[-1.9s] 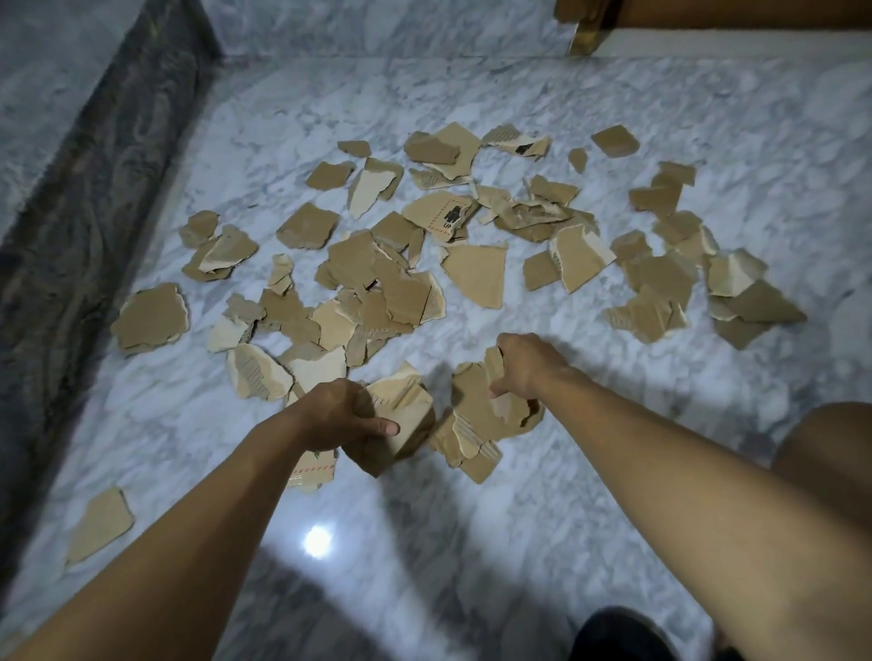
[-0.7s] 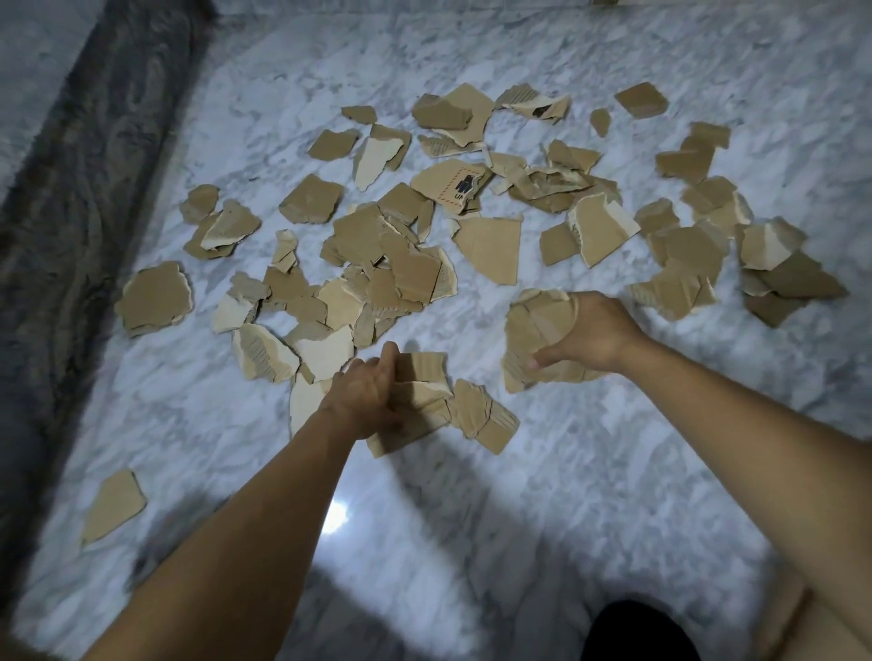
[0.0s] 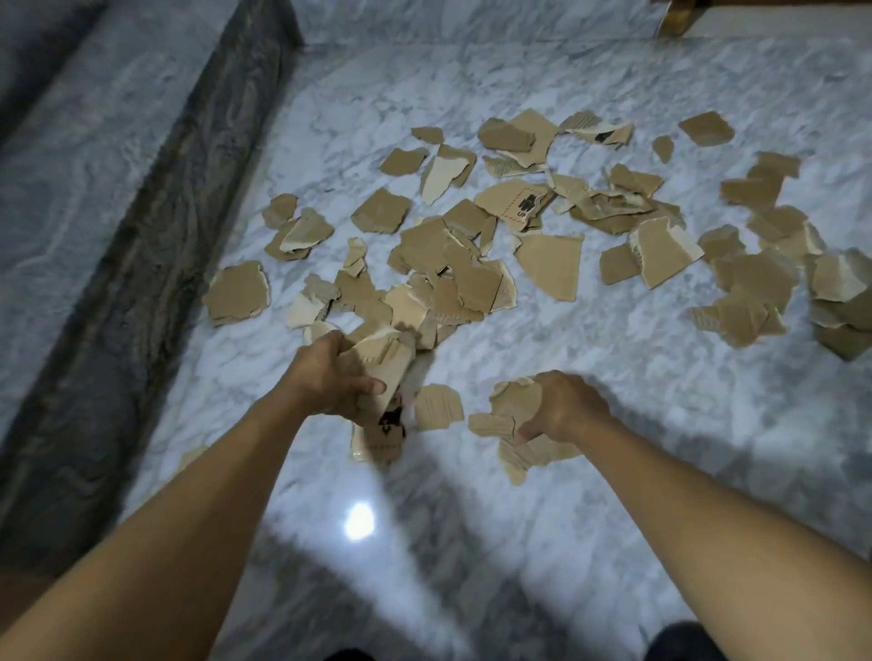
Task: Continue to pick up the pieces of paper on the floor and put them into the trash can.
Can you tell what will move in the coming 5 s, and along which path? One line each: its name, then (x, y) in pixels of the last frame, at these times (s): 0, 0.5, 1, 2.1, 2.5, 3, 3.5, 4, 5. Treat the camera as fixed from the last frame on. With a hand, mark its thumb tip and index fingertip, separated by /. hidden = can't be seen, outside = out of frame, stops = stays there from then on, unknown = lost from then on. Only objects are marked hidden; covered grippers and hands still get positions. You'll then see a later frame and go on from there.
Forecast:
stack of torn cardboard pieces: (380, 368) (252, 471) (231, 467) (399, 426) (399, 419) (297, 395) (292, 380) (336, 354) (368, 381)
bunch of brown cardboard scraps: (522, 424) (498, 377) (466, 431) (466, 420) (466, 423) (463, 413) (381, 373) (393, 380) (472, 367)
left hand: (385, 390)/(355, 358) (258, 471)/(216, 458) (244, 469)/(202, 462) (400, 446)/(363, 389) (407, 443)/(374, 414) (296, 419)/(278, 397) (288, 402)/(275, 380) (332, 378)/(326, 346) (355, 399)/(353, 358)
right hand: (511, 442)/(534, 384) (477, 398)/(497, 343) (458, 455)/(460, 406) (445, 437)/(472, 382) (447, 443)/(474, 396) (446, 434)/(469, 390) (390, 391)/(366, 343) (391, 399)/(391, 342) (476, 382)/(480, 322)

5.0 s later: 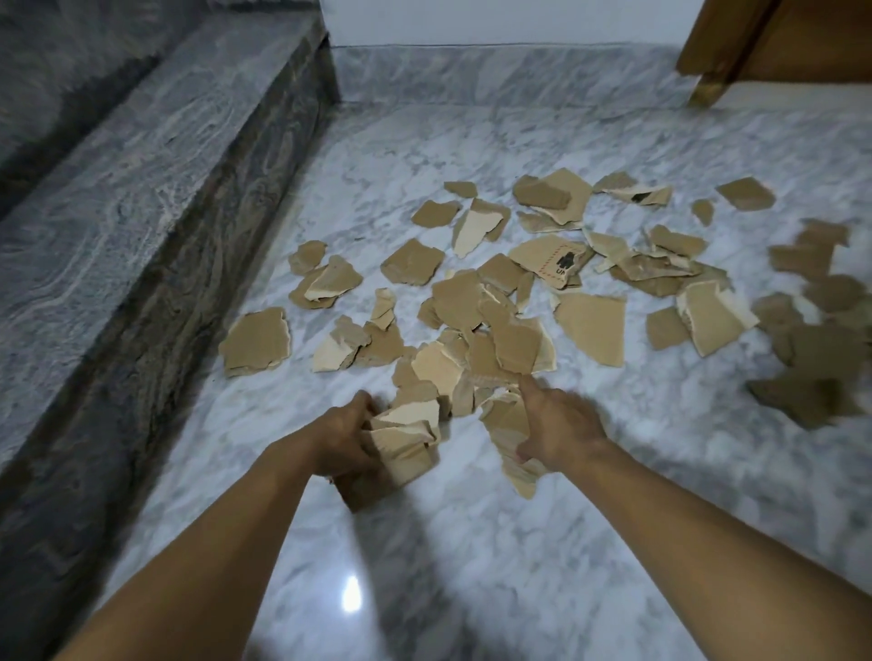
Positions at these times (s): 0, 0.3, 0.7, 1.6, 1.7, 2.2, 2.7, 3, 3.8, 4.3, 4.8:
stack of torn cardboard pieces: (398, 447) (440, 392) (446, 389) (702, 358) (849, 398) hidden hidden hidden hidden hidden hidden
bunch of brown cardboard scraps: (514, 436) (545, 443) (543, 444) (746, 391) outside hidden hidden hidden hidden hidden hidden
left hand: (383, 469)/(381, 419) (431, 425)/(417, 381) (445, 419)/(430, 373) (696, 305)/(706, 345) outside/(853, 366) unknown
right hand: (519, 455)/(523, 386) (539, 465)/(559, 412) (542, 463)/(561, 411) (738, 378)/(737, 346) outside unknown

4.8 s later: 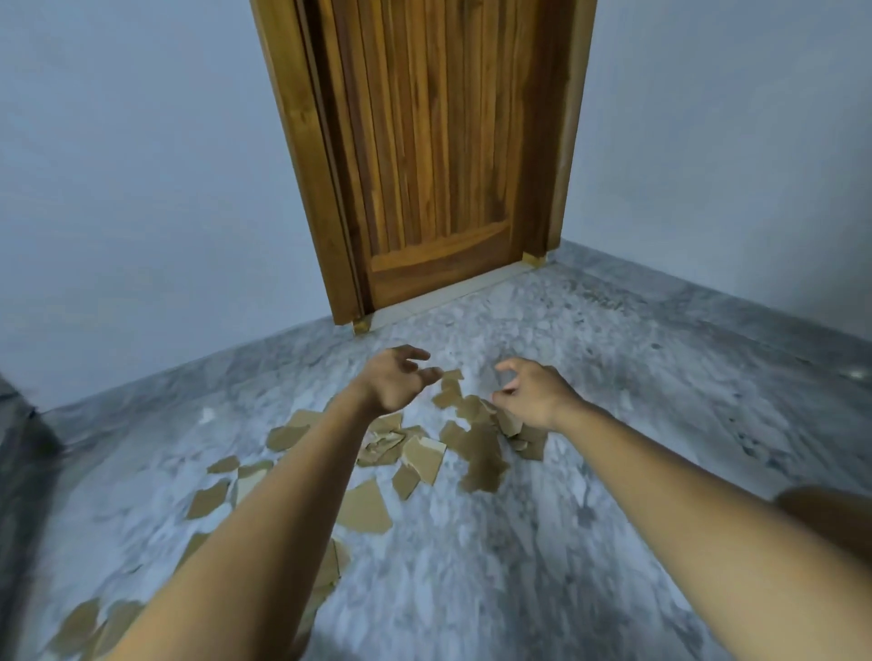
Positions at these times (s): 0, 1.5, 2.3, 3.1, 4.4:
bunch of pale and brown cardboard scraps: hidden (507, 425) (492, 424) (489, 484) (480, 431)
bunch of dark brown cardboard scraps: (529, 439) (530, 444) (540, 420) stops
left hand: (443, 370)/(430, 358) (520, 420)/(482, 410) (492, 422)/(488, 425) (491, 481)/(479, 466) (483, 427)/(474, 427)
right hand: (488, 393)/(496, 365) (529, 422)/(536, 410) (550, 405)/(559, 401) (536, 449)/(568, 438) (571, 423)/(569, 411)

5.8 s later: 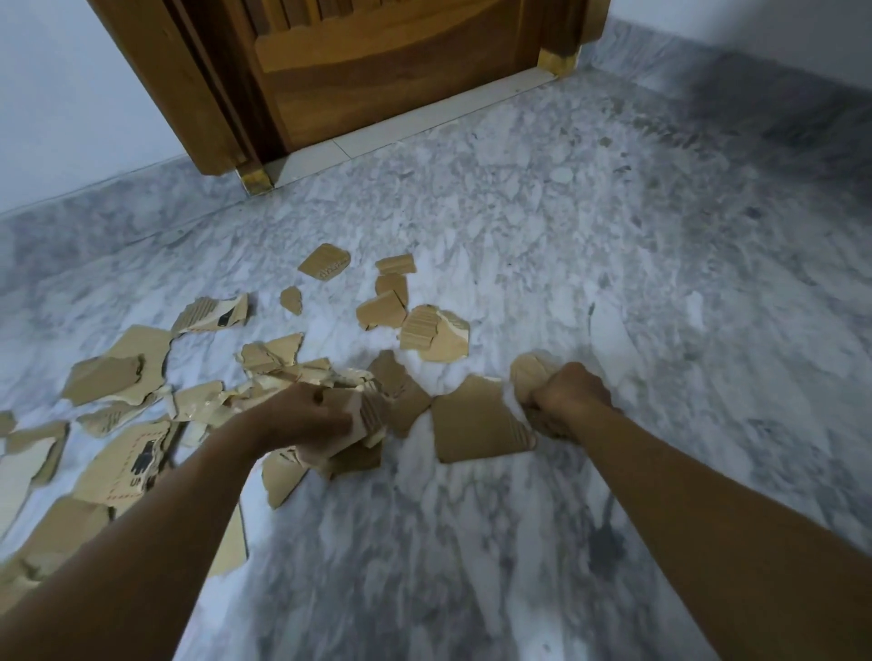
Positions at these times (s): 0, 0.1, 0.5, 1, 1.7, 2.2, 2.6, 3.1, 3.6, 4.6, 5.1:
bunch of pale and brown cardboard scraps: (350, 428) (356, 439) (401, 409) (416, 404) (351, 329) (387, 318) (392, 304) (407, 299) (404, 302) (360, 280) (419, 326)
bunch of dark brown cardboard scraps: (537, 390) (543, 389) (470, 424) (506, 437) (424, 345) (433, 354) (452, 350) (451, 347) (450, 347) (446, 344) (505, 350)
left hand: (355, 416)/(350, 415) (367, 438)/(347, 439) (407, 407)/(395, 373) (420, 410)/(397, 349) (347, 334)/(329, 319) (392, 326)/(387, 294) (390, 315)/(385, 290) (405, 305)/(411, 273) (405, 311)/(399, 280) (370, 281)/(348, 266) (429, 319)/(423, 307)
right hand: (519, 396)/(562, 384) (528, 398)/(562, 384) (464, 435)/(465, 398) (495, 453)/(513, 411) (421, 318)/(449, 302) (417, 352)/(455, 326) (441, 348)/(467, 325) (436, 350)/(468, 321) (432, 350)/(468, 323) (433, 348)/(467, 321) (493, 346)/(510, 345)

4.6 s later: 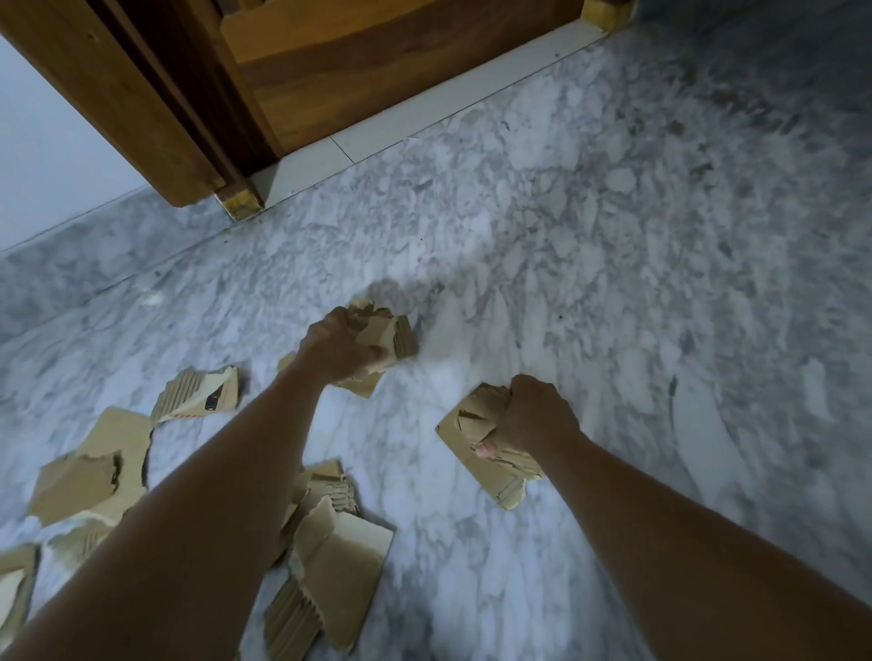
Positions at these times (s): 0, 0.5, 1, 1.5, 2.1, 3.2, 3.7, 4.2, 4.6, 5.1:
bunch of pale and brown cardboard scraps: (373, 346) (456, 456) outside hidden hidden hidden hidden hidden hidden hidden
bunch of dark brown cardboard scraps: (486, 443) (577, 498) hidden hidden hidden hidden hidden hidden hidden hidden
left hand: (387, 351)/(358, 324) (470, 454)/(460, 420) unknown
right hand: (472, 455)/(512, 404) (563, 498)/(583, 484) unknown

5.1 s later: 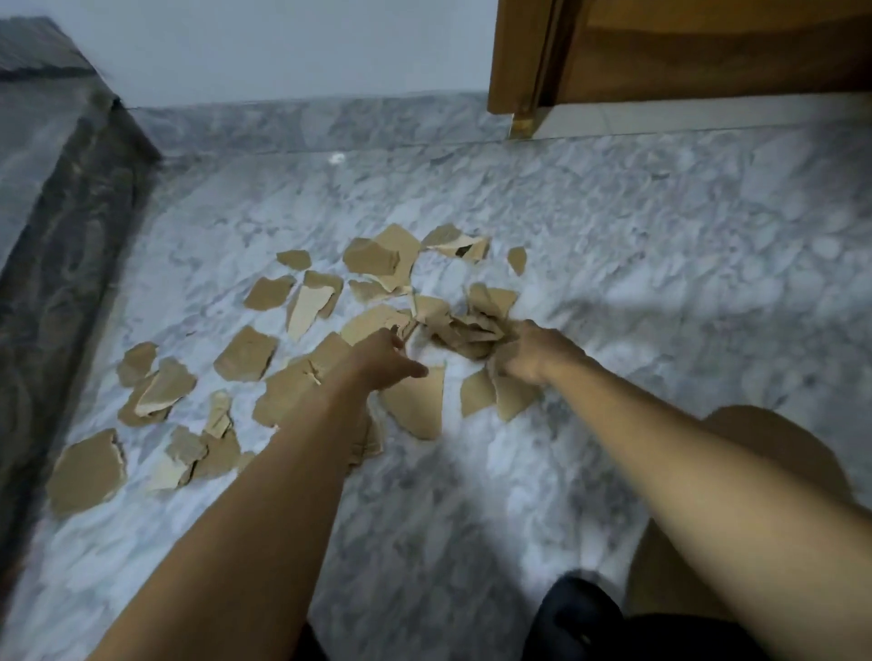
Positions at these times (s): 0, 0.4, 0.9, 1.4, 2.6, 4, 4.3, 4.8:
large flat tan cardboard piece: (416, 402) (421, 403) (429, 396) (389, 373) (416, 416) (484, 425) (464, 420) (492, 420)
white-edged cardboard scraps: (514, 388) (507, 367) (507, 388) (487, 407) (526, 402) (579, 399) (571, 412) (563, 416)
left hand: (427, 370)/(399, 343) (418, 420)/(424, 361) (431, 397)/(426, 358) (395, 373)/(392, 340) (437, 420)/(420, 391) (495, 438)/(493, 393) (475, 428)/(467, 400) (503, 428)/(512, 370)
right hand: (499, 360)/(520, 332) (495, 377)/(533, 354) (487, 402)/(540, 365) (481, 423)/(461, 397) (501, 402)/(558, 375) (559, 397)/(609, 369) (551, 410)/(603, 376) (542, 415)/(590, 383)

